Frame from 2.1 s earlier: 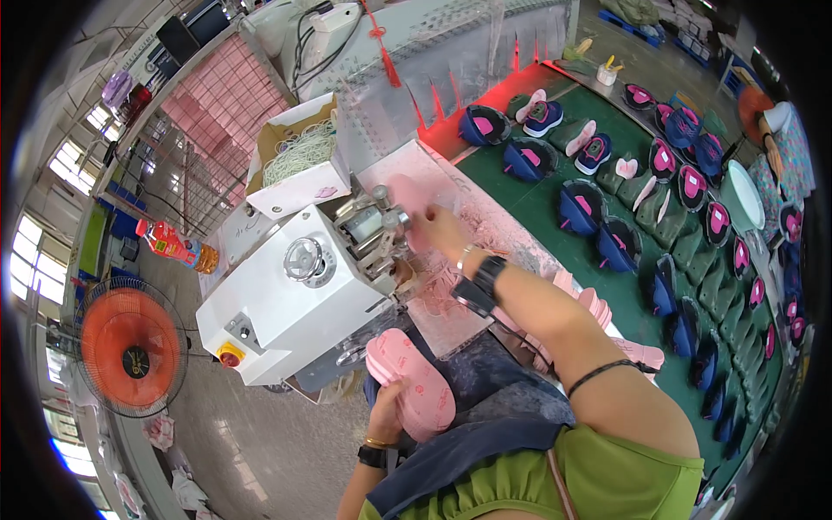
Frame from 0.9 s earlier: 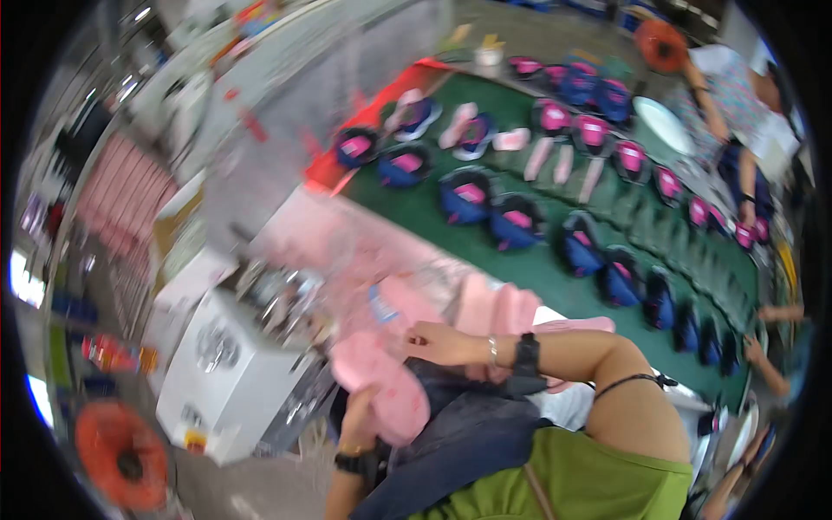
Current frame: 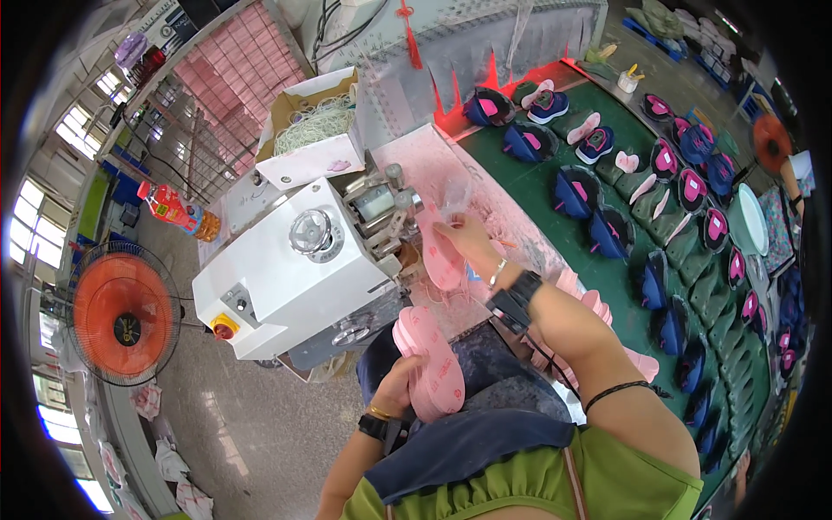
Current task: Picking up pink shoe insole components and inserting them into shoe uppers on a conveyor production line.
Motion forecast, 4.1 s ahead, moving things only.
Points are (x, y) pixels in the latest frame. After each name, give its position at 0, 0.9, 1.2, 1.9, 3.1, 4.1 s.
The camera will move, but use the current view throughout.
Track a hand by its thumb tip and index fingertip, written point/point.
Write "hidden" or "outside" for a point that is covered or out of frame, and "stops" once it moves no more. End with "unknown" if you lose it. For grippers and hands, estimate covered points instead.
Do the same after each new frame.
stack of pink insoles: (430, 363) (418, 365) (418, 360) (431, 348) (418, 374) (426, 366)
pink insole: (438, 247) (505, 162) (668, 229) (688, 230) stops
pink insole: hidden hidden hidden hidden (435, 209) (706, 273)
left hand: (424, 358)/(435, 346) (410, 362)/(419, 353) (410, 353)/(422, 340) (428, 341)/(436, 328) (408, 369)/(419, 355) (419, 362)/(434, 356)
right hand: (438, 226)/(445, 229) (498, 180)/(505, 179) (656, 237)/(662, 237) (491, 291)/(494, 296) (438, 217)/(448, 215) (697, 287)/(701, 282)

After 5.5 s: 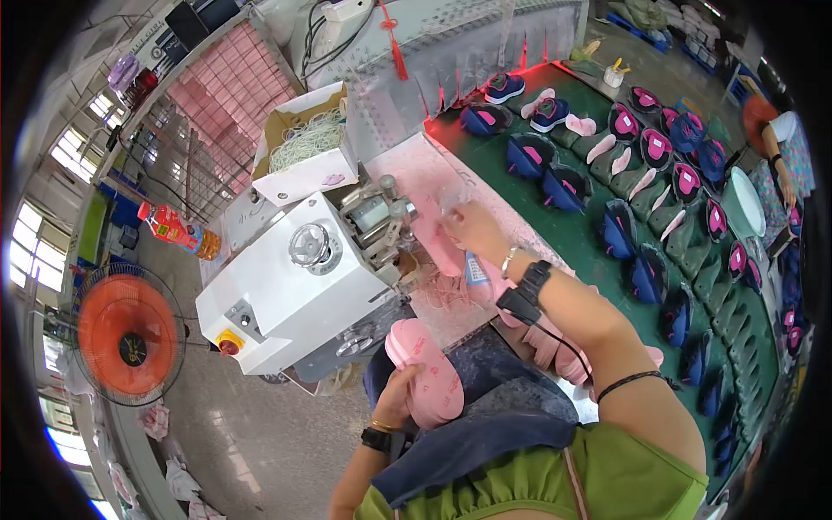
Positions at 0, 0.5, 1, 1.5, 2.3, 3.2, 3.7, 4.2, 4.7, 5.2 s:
stack of pink insoles: (425, 372) (419, 369) (442, 352) (443, 355) (432, 371) (416, 378) (428, 367) (449, 353) (432, 387) (429, 381)
pink insole: (435, 235) (543, 160) (712, 246) (691, 218) stops
pink insole: hidden hidden hidden (464, 318) (444, 245) (472, 164) (703, 257) (699, 245) stops
pink insole: hidden hidden hidden hidden hidden hidden hidden hidden (453, 254) (452, 234)
left hand: (419, 368)/(426, 357) (411, 365)/(418, 354) (435, 345)/(444, 334) (446, 326)/(452, 320) (426, 356)/(449, 353) (405, 366)/(417, 363) (423, 355)/(435, 349) (443, 345)/(453, 339) (426, 377)/(445, 369) (421, 373)/(434, 365)
right hand: (446, 220)/(456, 215) (532, 172)/(529, 178) (698, 256)/(699, 252) (467, 318)/(469, 315) (441, 227)/(450, 199) (467, 182)/(462, 188) (692, 271)/(698, 265) (533, 288)/(535, 295) (457, 237)/(463, 231) (469, 226)/(477, 216)

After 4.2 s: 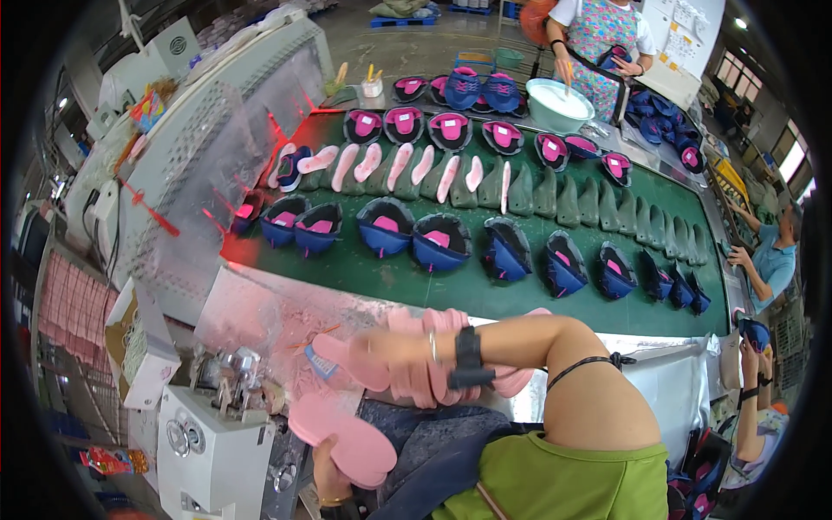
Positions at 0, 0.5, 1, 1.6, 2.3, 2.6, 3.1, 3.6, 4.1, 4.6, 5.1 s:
stack of pink insoles: (343, 439) (351, 472) (350, 467) (337, 469) (345, 444) (332, 453) (334, 479) (335, 478) (340, 465) (338, 460) (348, 447)
pink insole: hidden (285, 367) (271, 355) (372, 219) (512, 174) stops
pink insole: hidden hidden hidden hidden hidden (323, 425) (289, 375) (258, 343) (295, 245) (546, 195) (538, 189)
left hand: (331, 438)/(339, 426) (339, 469)/(350, 453) (338, 466)/(345, 453) (323, 466)/(332, 453) (331, 448)/(338, 436) (314, 442)/(322, 431) (316, 472)/(333, 454) (318, 476)/(333, 459) (323, 464)/(343, 457) (334, 461)/(342, 449) (344, 451)/(338, 430)
right hand: (359, 351)/(369, 353) (282, 351)/(286, 341) (280, 338)/(284, 324) (376, 236)/(379, 235) (365, 297)/(368, 299) (329, 429)/(333, 423) (291, 365)/(287, 346) (274, 338)/(271, 322) (302, 272)/(308, 265) (547, 210)/(549, 202) (361, 411)/(370, 404)

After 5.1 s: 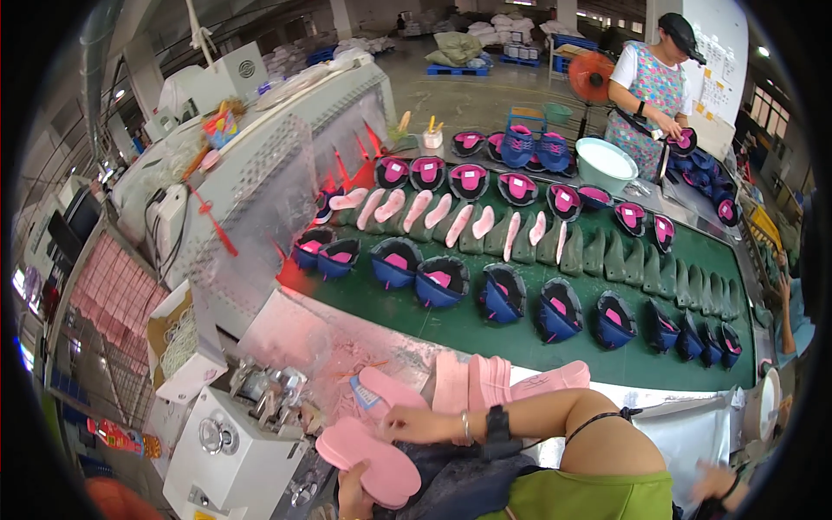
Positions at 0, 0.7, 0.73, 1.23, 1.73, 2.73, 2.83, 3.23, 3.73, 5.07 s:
stack of pink insoles: (369, 461) (366, 495) (367, 497) (359, 500) (367, 487) (366, 471) (368, 484) (361, 497) (362, 494) (398, 466)
pink insole: hidden (288, 382) (286, 377) (277, 360) (503, 251) (565, 249) stops
pink insole: hidden hidden hidden hidden hidden (365, 438) (345, 423) (282, 389) (278, 361) (586, 259)
left hand: (365, 464)/(361, 447) (356, 492)/(370, 481) (356, 492)/(369, 481) (344, 496)/(361, 491) (363, 482)/(368, 471) (361, 463)/(373, 456) (357, 475)/(371, 465) (350, 490)/(365, 478) (350, 492)/(357, 482) (385, 451)/(388, 442)
right hand: (385, 430)/(394, 425) (316, 373)/(320, 366) (318, 374)/(322, 368) (297, 367)/(308, 368) (494, 277)/(496, 273) (382, 419)/(380, 416) (366, 402)/(361, 392) (331, 366)/(331, 351) (301, 354)/(311, 357) (403, 441)/(409, 432)

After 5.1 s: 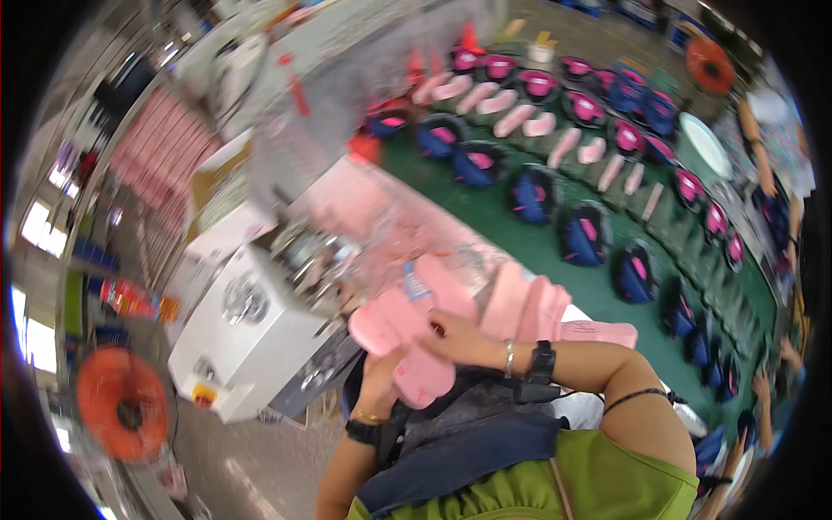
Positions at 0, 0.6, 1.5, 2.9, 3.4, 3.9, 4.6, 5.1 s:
stack of pink insoles: (410, 364) (376, 398) (378, 394) (380, 398) (370, 404) (379, 390) (400, 386) (388, 393)
pink insole: (411, 322) (335, 230) (560, 184) hidden hidden hidden hidden hidden
pink insole: hidden hidden hidden (350, 244) (344, 222) (598, 189) hidden hidden
left hand: (400, 345)/(405, 336) (367, 387)/(384, 378) (370, 389)/(379, 378) (372, 390)/(388, 377) (359, 396)/(369, 387) (378, 385)/(386, 375) (401, 379)/(412, 360) (389, 377)/(396, 365)
right hand: (421, 337)/(428, 329) (373, 252)/(381, 232) (557, 194)/(561, 195) (370, 247)/(373, 227) (349, 234)/(360, 237) (599, 195)/(602, 199) (521, 249)/(517, 235) (455, 334)/(459, 286)

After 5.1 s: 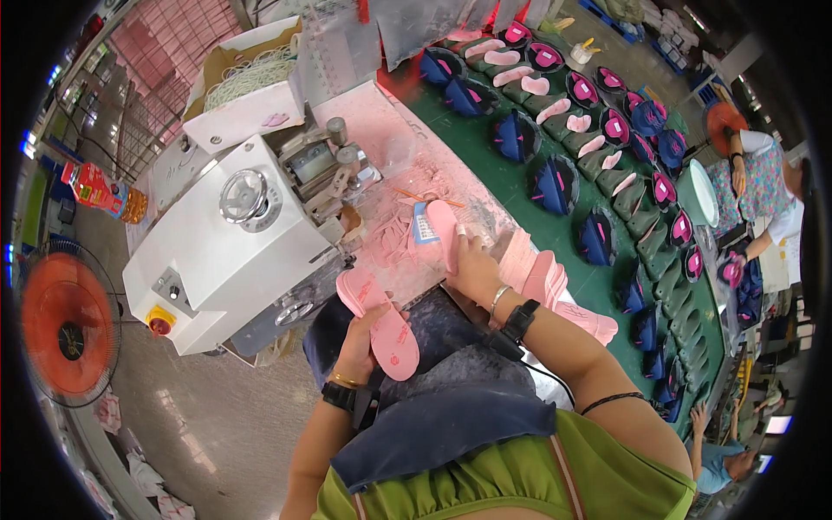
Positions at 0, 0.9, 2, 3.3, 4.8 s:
stack of pink insoles: (380, 324) (384, 306) (399, 341) (404, 349) (401, 362)
small stack of plain pink insoles: (446, 235) (401, 305) (405, 347) (409, 354) (411, 371)
left hand: (385, 306)/(390, 296) (405, 286)/(405, 274) (419, 327)/(411, 309) (426, 339)/(412, 324) (422, 366)/(412, 339)
right hand: (448, 276)/(462, 228) (419, 343)/(423, 286) (395, 317)/(393, 268) (386, 322)/(390, 295) (381, 331)/(380, 308)

